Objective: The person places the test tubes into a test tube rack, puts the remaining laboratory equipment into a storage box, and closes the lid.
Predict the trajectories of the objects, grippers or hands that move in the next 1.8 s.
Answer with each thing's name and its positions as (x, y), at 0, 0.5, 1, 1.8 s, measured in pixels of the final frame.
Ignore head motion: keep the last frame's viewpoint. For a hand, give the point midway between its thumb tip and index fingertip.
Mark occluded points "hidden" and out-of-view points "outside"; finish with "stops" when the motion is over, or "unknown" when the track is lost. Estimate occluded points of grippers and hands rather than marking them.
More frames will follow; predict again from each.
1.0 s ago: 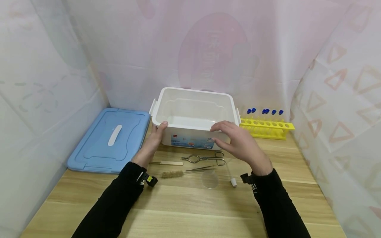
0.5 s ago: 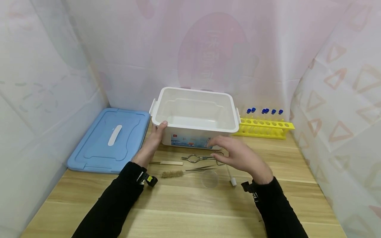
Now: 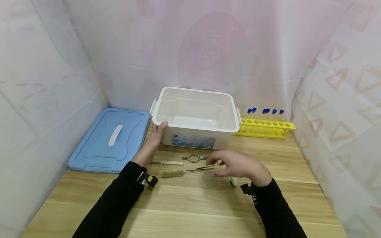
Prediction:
clear round petri dish: (210, 179) (210, 179) (214, 179) (208, 151)
right hand: (204, 170) (206, 176) (204, 172) (206, 149)

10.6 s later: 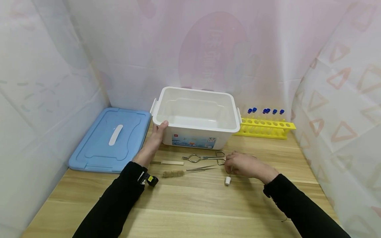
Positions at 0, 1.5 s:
glass dropper with white bulb: (229, 176) (219, 149)
right hand: (227, 172) (217, 150)

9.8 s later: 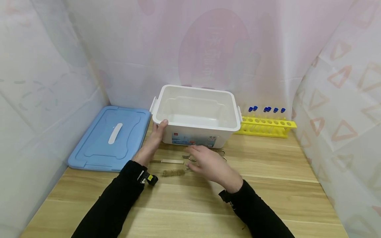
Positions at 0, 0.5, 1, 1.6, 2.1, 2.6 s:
test tube brush with tan bristles: (179, 173) (179, 172) (183, 177) (188, 172) (193, 160) (200, 146)
right hand: (180, 158) (177, 170) (180, 177) (184, 171) (190, 161) (200, 148)

